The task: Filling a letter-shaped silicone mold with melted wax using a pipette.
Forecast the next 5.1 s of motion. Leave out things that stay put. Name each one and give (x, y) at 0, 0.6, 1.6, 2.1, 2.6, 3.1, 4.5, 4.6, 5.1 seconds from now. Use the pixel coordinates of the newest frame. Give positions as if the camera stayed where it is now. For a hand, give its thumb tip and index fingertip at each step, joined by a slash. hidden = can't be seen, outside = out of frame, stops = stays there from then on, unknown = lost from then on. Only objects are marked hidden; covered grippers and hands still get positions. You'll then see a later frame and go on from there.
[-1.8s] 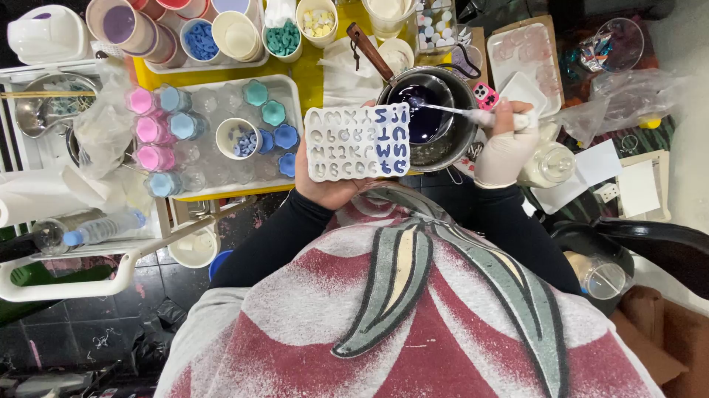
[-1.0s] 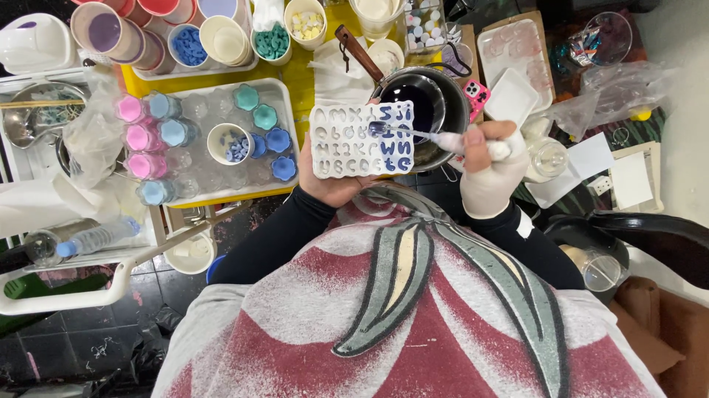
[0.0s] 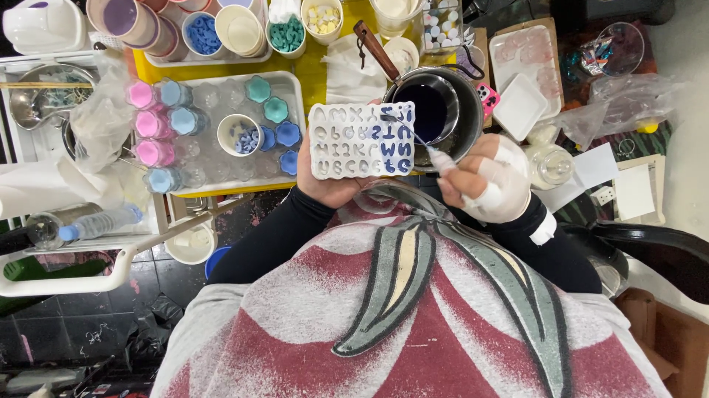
white silicone alphabet mold: (362, 140) (361, 143) (356, 141) (362, 143) (371, 131) (375, 127) (354, 128) (350, 127) (360, 118)
long thin spoon with white wrapped handle: (434, 156) (448, 126) (471, 121) (480, 122) (492, 133) (451, 150) (470, 124) (474, 123) (463, 142)
left hand: (317, 111)/(372, 100) (314, 115)/(372, 104) (312, 113)/(364, 99) (316, 115)/(372, 102) (330, 102)/(384, 93) (333, 99)/(386, 89) (308, 105)/(361, 89) (302, 104)/(353, 85) (317, 98)/(370, 84)
right hand: (440, 172)/(449, 176) (486, 111)/(486, 124) (487, 124)/(492, 126) (515, 113)/(515, 118) (537, 125)/(539, 128) (482, 150)/(487, 155) (504, 115)/(504, 121) (510, 115)/(511, 122) (505, 132)/(507, 138)

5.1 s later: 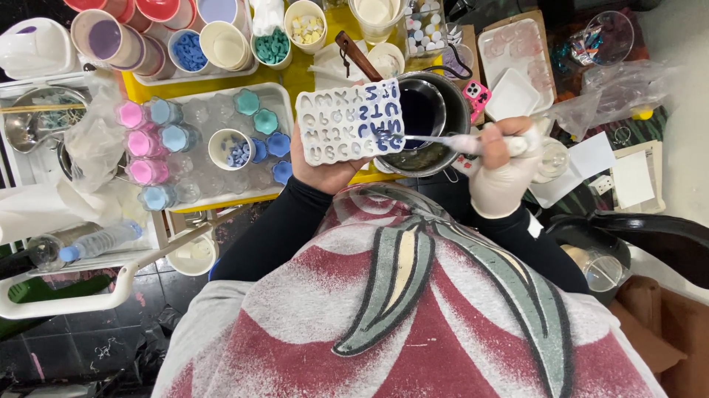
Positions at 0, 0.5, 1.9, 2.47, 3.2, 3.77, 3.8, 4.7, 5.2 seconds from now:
white silicone alphabet mold: (350, 122) (354, 123) (345, 131) (359, 124) (360, 127) (356, 133) (355, 133) (361, 129) (365, 132)
long thin spoon with white wrapped handle: (452, 142) (435, 161) (472, 122) (433, 147) (430, 173) (454, 128) (452, 128) (445, 137) (415, 168)
left hand: (306, 104)/(358, 87) (309, 101)/(362, 84) (299, 109)/(347, 89) (314, 105)/(366, 90) (314, 105)/(369, 90) (307, 108)/(366, 92) (307, 108)/(367, 92) (318, 107)/(367, 90) (326, 110)/(374, 96)
right hand: (493, 130)/(495, 135) (459, 162)/(469, 172) (511, 112)/(512, 120) (471, 133)/(472, 140) (440, 175)/(465, 192) (477, 121)/(481, 127) (474, 120)/(478, 127) (490, 119)/(489, 129) (432, 176)/(443, 184)

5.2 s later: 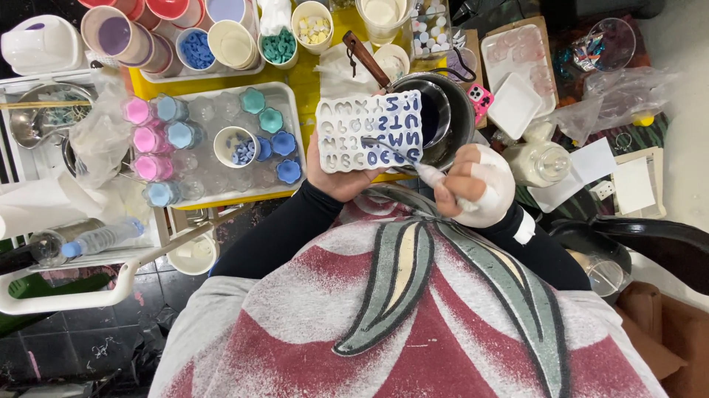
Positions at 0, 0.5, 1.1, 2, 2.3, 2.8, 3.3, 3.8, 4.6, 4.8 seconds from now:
white silicone alphabet mold: (369, 132) (365, 135) (354, 132) (366, 127) (368, 128) (366, 128) (367, 129) (368, 131) (358, 133) (357, 129)
long thin spoon with white wrapped handle: (419, 168) (475, 126) (478, 118) (413, 159) (420, 164) (426, 142) (436, 141) (460, 142) (465, 115) (483, 112)
left hand: (330, 109)/(378, 96) (319, 110)/(376, 97) (304, 111)/(360, 93) (320, 104)/(374, 88) (323, 105)/(378, 88) (326, 108)/(374, 92) (325, 108)/(375, 91) (321, 108)/(374, 92) (312, 110)/(371, 95) (309, 111)/(363, 93)
right hand: (436, 176)/(447, 184) (498, 126)/(504, 132) (518, 110)/(520, 116) (425, 159)/(445, 173) (435, 166)/(450, 176) (449, 130)/(452, 138) (467, 136)/(474, 145) (478, 152)/(491, 168) (499, 100)/(496, 108) (525, 99)/(522, 109)

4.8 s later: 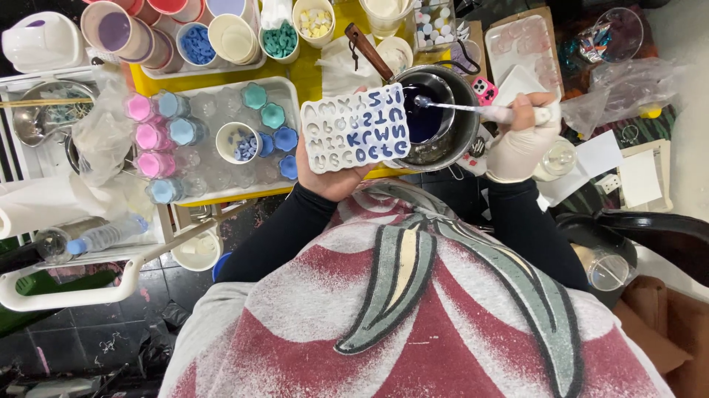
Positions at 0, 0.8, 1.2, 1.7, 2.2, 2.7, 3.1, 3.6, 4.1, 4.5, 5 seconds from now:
white silicone alphabet mold: (356, 128) (371, 134) (372, 136) (366, 137) (364, 138) (367, 135) (372, 137) (370, 142) (372, 140) (366, 142) (362, 143)
long thin spoon with white wrapped handle: (483, 111) (429, 139) (432, 150) (492, 119) (461, 116) (486, 117) (438, 137) (447, 131) (453, 146) (476, 121) (476, 113)
left hand: (308, 110)/(362, 92) (330, 109)/(383, 97) (326, 111)/(384, 99) (322, 112)/(379, 99) (319, 115)/(374, 101) (325, 114)/(377, 100) (331, 114)/(383, 102) (322, 118)/(380, 107) (324, 114)/(382, 103) (321, 115)/(377, 105) (312, 120)/(373, 107)
right hand: (525, 98)/(522, 108) (459, 141)/(466, 147) (452, 154)/(463, 166) (536, 119)/(536, 126) (495, 104)/(494, 114) (531, 105)/(533, 112) (474, 126)/(477, 134) (483, 128)/(485, 132) (470, 154)/(486, 168) (496, 118)/(502, 125) (515, 102)/(515, 109)

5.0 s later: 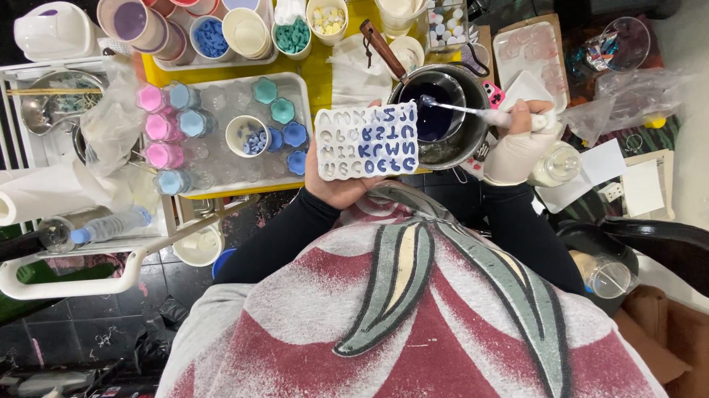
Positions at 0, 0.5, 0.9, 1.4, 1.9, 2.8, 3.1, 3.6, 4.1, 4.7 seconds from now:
long thin spoon with white wrapped handle: (483, 113) (471, 124) (447, 140) (461, 141) (465, 114) (473, 127) (451, 138) (487, 117) (465, 114) (490, 124)
left hand: (317, 116)/(380, 104) (334, 111)/(388, 99) (331, 114)/(389, 104) (320, 115)/(388, 105) (325, 113)/(385, 105) (331, 113)/(389, 105) (332, 113)/(390, 105) (324, 114)/(384, 104) stops
right hand: (523, 103)/(522, 110) (518, 112)/(519, 116) (475, 144)/(482, 154) (485, 145)/(500, 159) (486, 109)/(489, 115) (519, 116)/(520, 122) (479, 143)/(482, 154) (518, 113)/(518, 123) (502, 101)/(501, 111) (537, 115)/(540, 119)

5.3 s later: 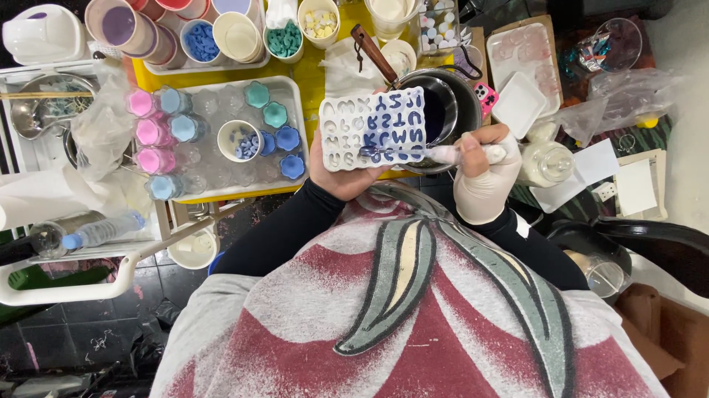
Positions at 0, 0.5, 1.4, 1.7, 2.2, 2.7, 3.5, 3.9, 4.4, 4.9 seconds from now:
long thin spoon with white wrapped handle: (434, 154) (425, 169) (469, 126) (465, 119) (499, 113) (430, 140) (419, 167) (495, 118) (467, 120) (486, 119)
right hand: (472, 139)/(470, 143) (449, 170)/(458, 177) (493, 122)/(498, 129) (495, 107)/(496, 117) (549, 107)/(549, 111) (469, 125)/(472, 133) (435, 171)/(451, 184) (537, 119)/(540, 123) (499, 107)/(498, 115) (534, 107)/(531, 118)

